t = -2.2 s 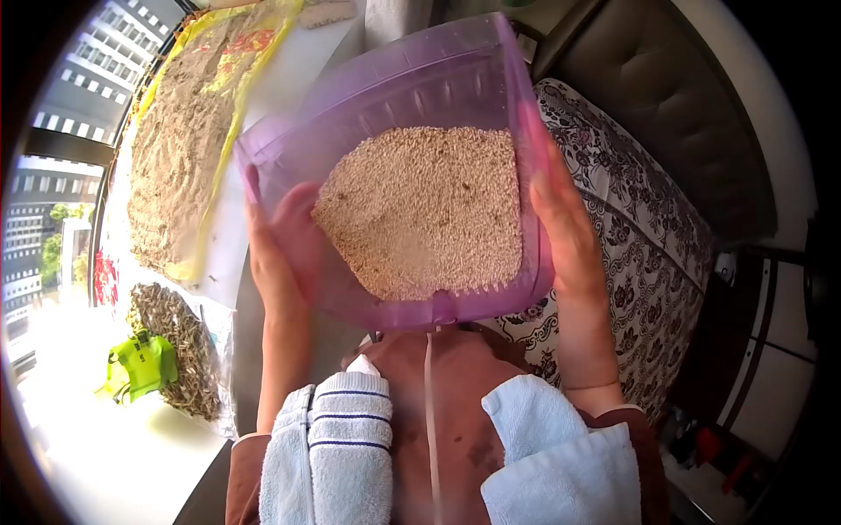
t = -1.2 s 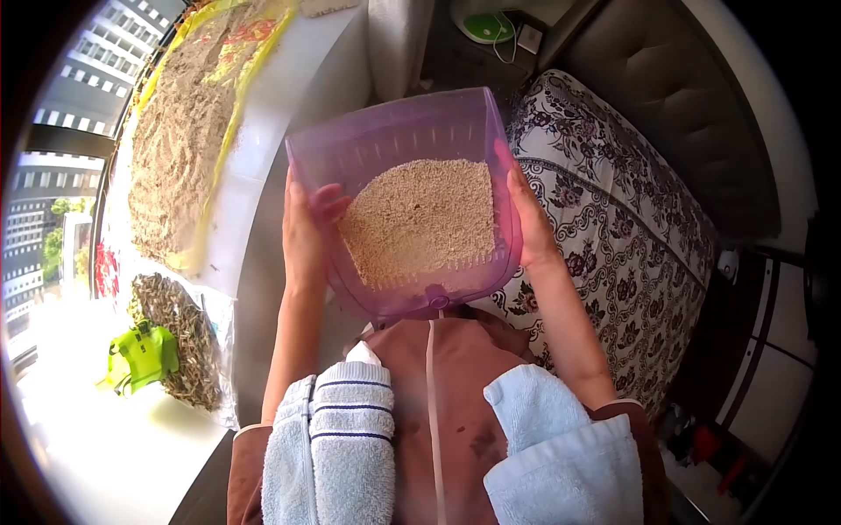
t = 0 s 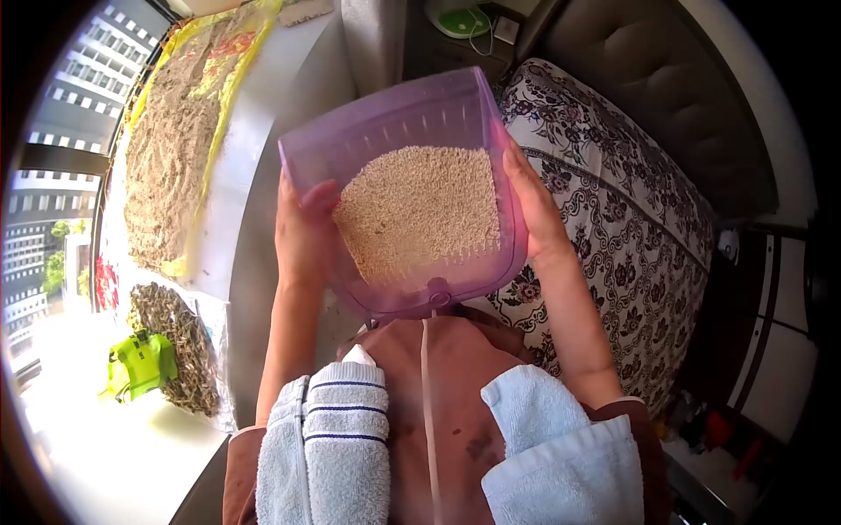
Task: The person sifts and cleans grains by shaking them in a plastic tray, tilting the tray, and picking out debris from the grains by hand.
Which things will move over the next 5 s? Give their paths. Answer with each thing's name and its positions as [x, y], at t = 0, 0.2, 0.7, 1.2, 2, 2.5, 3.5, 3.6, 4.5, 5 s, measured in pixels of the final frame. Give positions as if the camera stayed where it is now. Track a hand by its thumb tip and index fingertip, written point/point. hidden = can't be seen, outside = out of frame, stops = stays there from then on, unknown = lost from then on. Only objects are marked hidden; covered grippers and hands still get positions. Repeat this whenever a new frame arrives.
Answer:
translucent purple plastic tray of grains: [410, 201] [405, 179] [420, 177] [422, 193] [400, 167] [401, 157] [419, 146] [417, 153] [419, 185] [409, 188]
left hand: [287, 178]/[291, 161] [266, 186]/[264, 151] [261, 181]/[268, 149] [297, 169]/[304, 152] [273, 153]/[271, 134] [270, 133]/[277, 106] [286, 94]/[297, 74] [297, 118]/[309, 91] [313, 131]/[332, 127] [305, 130]/[322, 118]
right hand: [509, 159]/[495, 139] [529, 168]/[512, 128] [553, 151]/[532, 105] [525, 154]/[508, 130] [523, 154]/[501, 122] [535, 162]/[509, 129] [549, 166]/[523, 130] [541, 172]/[529, 136] [527, 161]/[526, 141] [511, 176]/[498, 156]

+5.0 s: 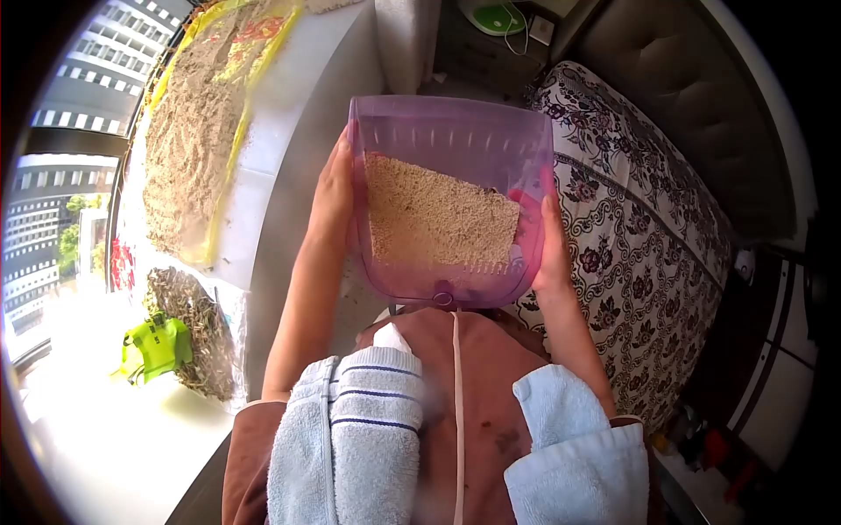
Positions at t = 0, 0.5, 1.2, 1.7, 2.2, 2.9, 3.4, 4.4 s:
translucent purple plastic tray of grains: [448, 201] [469, 185] [461, 172] [447, 187] [478, 157] [440, 187] [457, 203] [441, 183]
left hand: [344, 134]/[359, 120] [367, 123]/[377, 110] [340, 114]/[349, 92] [361, 122]/[363, 104] [373, 87]/[386, 71] [339, 146]/[346, 126] [356, 165]/[366, 148] [330, 158]/[338, 135]
right hand: [551, 197]/[538, 173] [568, 189]/[560, 162] [581, 181]/[562, 148] [549, 178]/[540, 150] [593, 132]/[578, 109] [545, 171]/[532, 143] [554, 192]/[543, 166] [554, 172]/[536, 141]

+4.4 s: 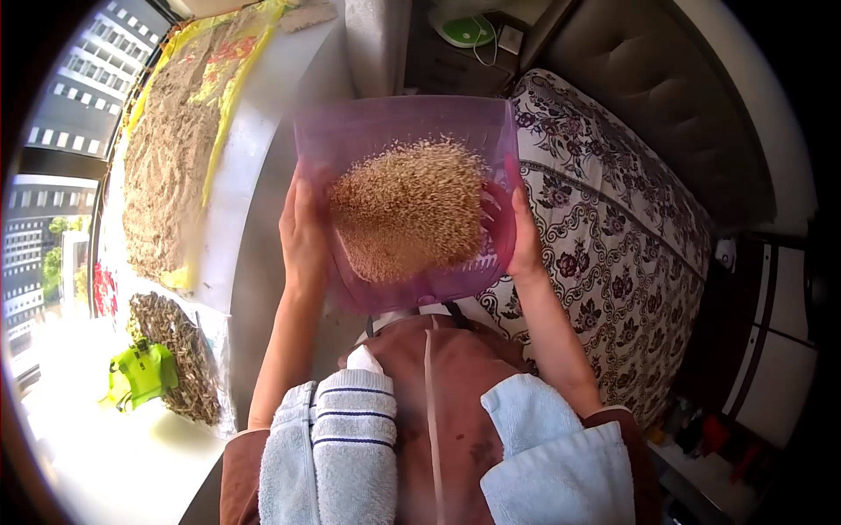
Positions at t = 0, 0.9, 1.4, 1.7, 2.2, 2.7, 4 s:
translucent purple plastic tray of grains: [409, 201] [415, 188] [407, 209] [405, 195] [423, 204] [367, 222] [371, 226]
left hand: [299, 182]/[307, 158] [282, 194]/[292, 171] [297, 190]/[308, 176] [298, 191]/[301, 168] [328, 182]/[330, 168] [273, 213]/[284, 200] [291, 238]/[293, 228]
right hand: [520, 183]/[502, 153] [520, 147]/[500, 112] [500, 166]/[487, 144] [515, 175]/[495, 149] [496, 182]/[487, 163] [422, 203]/[424, 174] [421, 202]/[411, 180]

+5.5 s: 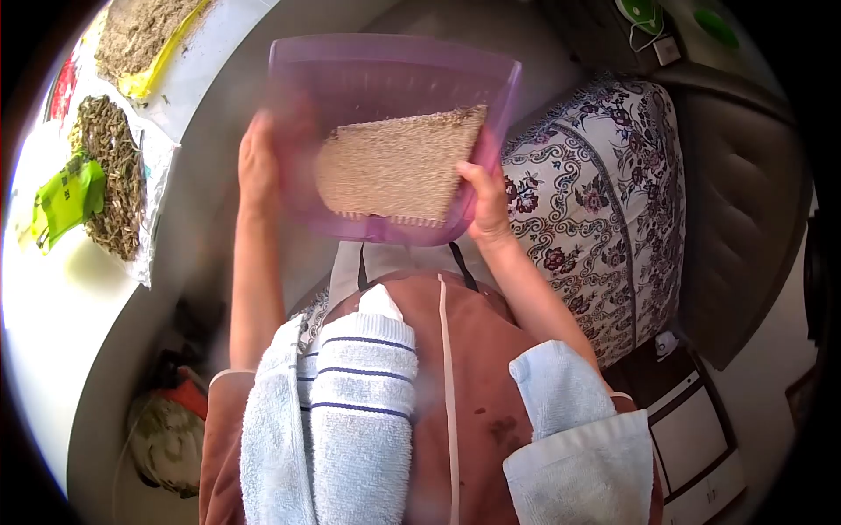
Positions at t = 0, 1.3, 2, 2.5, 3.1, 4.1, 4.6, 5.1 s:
translucent purple plastic tray of grains: [390, 142] [411, 154] [397, 155] [395, 158] [400, 157] [446, 109] [419, 203] [418, 239]
left hand: [268, 107]/[285, 84] [300, 126]/[306, 106] [291, 123]/[299, 105] [285, 132]/[295, 110] [291, 136]/[308, 128] [129, 212]/[117, 174] [399, 167]/[434, 142] [407, 201]/[426, 193]
right hand: [464, 163]/[475, 119] [495, 167]/[497, 126] [481, 154]/[476, 121] [477, 157]/[471, 120] [487, 123]/[469, 94] [631, 240]/[589, 149] [604, 323]/[579, 210] [585, 359]/[574, 249]

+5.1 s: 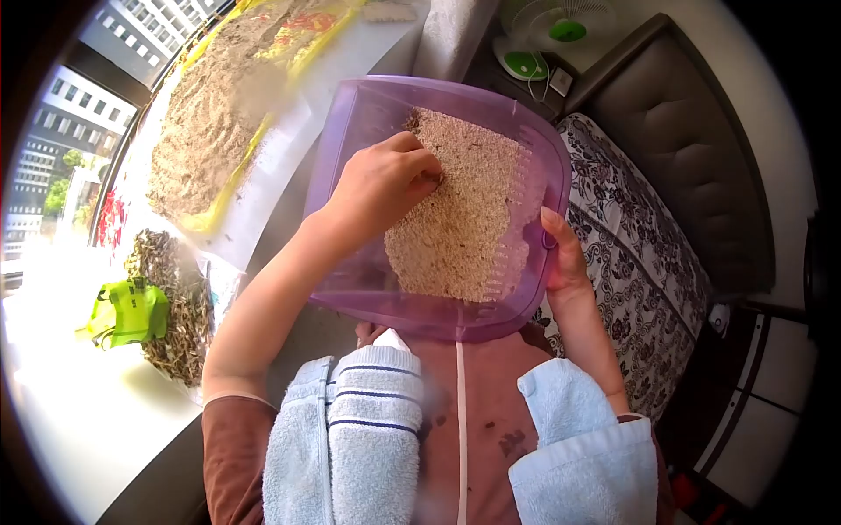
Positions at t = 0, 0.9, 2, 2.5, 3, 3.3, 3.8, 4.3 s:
translucent purple plastic tray of grains: [440, 207] [468, 216] [494, 220] [483, 219] [479, 217] stops
left hand: [428, 178]/[433, 170] [346, 184]/[342, 176] [474, 144]/[480, 131] [419, 148]/[430, 137] [426, 151]/[430, 133] [440, 162]/[445, 149] [410, 163]/[420, 148] [405, 156]/[420, 143]
right hand: [546, 212]/[512, 184] [579, 227]/[546, 200] [595, 219]/[556, 192] [585, 215]/[548, 195] [582, 210]/[540, 190] [580, 214]/[544, 189] [582, 215]/[546, 192] [579, 215]/[542, 197]

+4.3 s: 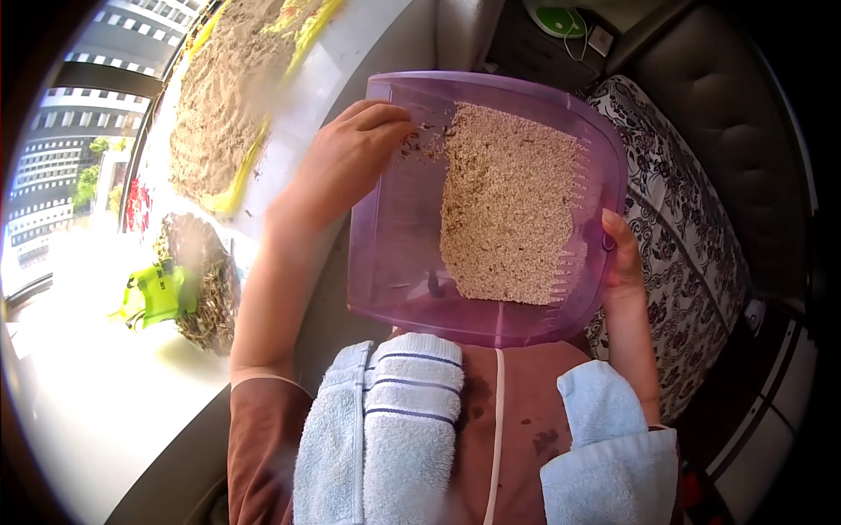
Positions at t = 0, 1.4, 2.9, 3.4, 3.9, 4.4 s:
translucent purple plastic tray of grains: [486, 209] [468, 208] [471, 214] stops
left hand: [395, 140]/[412, 123] [342, 158]/[345, 147] [381, 192]/[387, 179] [381, 224]/[396, 205] [383, 218]/[343, 165] [381, 191]/[351, 163]
right hand: [608, 210]/[567, 181] [594, 216]/[556, 186] [591, 222]/[554, 195] unknown

